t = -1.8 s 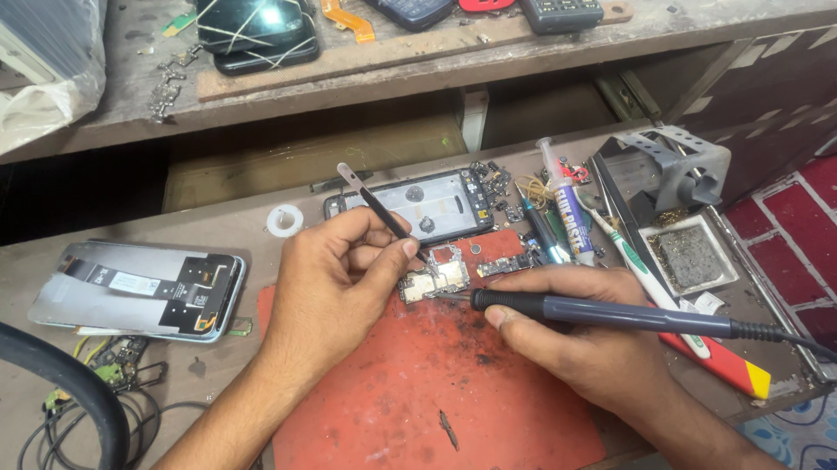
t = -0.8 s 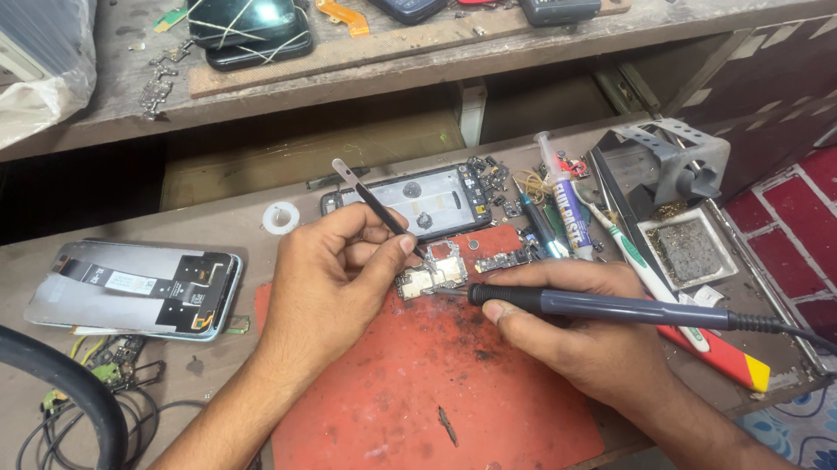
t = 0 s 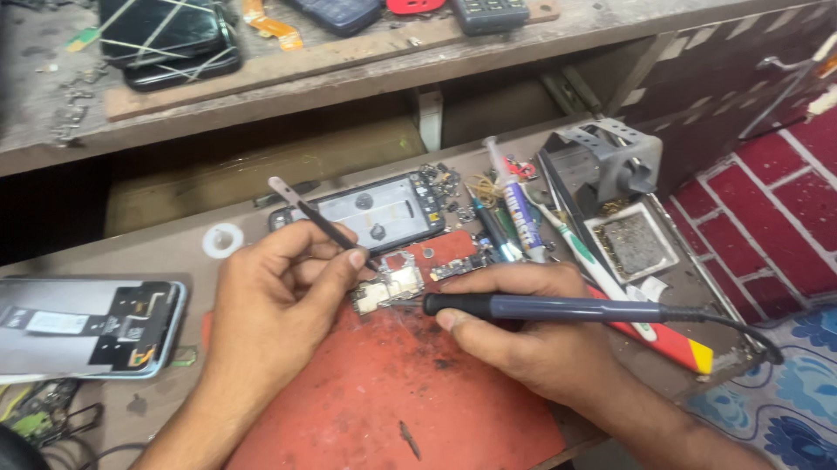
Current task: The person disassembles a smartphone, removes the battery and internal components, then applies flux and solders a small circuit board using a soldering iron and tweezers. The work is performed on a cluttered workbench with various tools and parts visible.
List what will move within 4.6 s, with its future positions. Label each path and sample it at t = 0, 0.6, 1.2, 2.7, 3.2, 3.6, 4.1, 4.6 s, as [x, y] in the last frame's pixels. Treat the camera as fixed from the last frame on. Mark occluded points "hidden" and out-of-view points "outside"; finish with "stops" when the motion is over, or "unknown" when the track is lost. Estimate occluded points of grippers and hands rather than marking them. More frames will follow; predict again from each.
blue-gray soldering iron: [531, 308] [521, 307] [525, 306] [525, 310] [529, 312] [530, 311] [531, 307] [521, 287]

